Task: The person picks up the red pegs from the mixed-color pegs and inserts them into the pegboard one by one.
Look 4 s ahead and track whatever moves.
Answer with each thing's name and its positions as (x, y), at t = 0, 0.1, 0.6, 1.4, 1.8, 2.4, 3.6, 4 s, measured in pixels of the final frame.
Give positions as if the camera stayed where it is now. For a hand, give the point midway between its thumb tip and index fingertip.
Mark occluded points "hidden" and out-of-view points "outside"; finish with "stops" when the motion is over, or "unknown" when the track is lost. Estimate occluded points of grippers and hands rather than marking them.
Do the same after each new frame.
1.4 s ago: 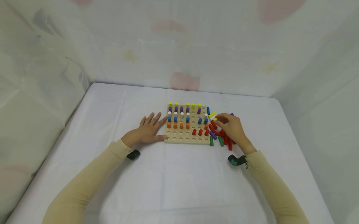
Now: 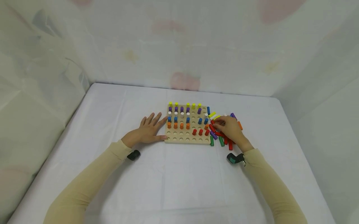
red peg: (214, 124) (214, 124) (214, 123) (213, 123) (214, 123) (214, 121) (210, 119) (208, 118)

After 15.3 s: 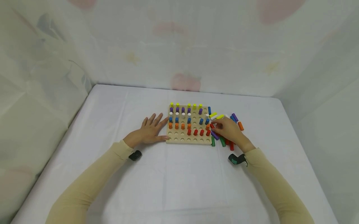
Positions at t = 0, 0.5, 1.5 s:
red peg: (213, 126) (213, 125) (203, 122)
right hand: (208, 127) (209, 125) (199, 124)

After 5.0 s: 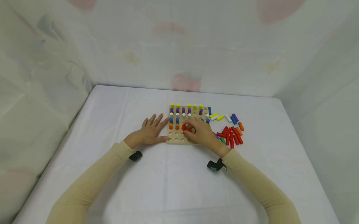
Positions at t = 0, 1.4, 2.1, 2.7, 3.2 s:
right hand: (180, 128) (179, 131) (179, 132) (182, 131) (188, 129)

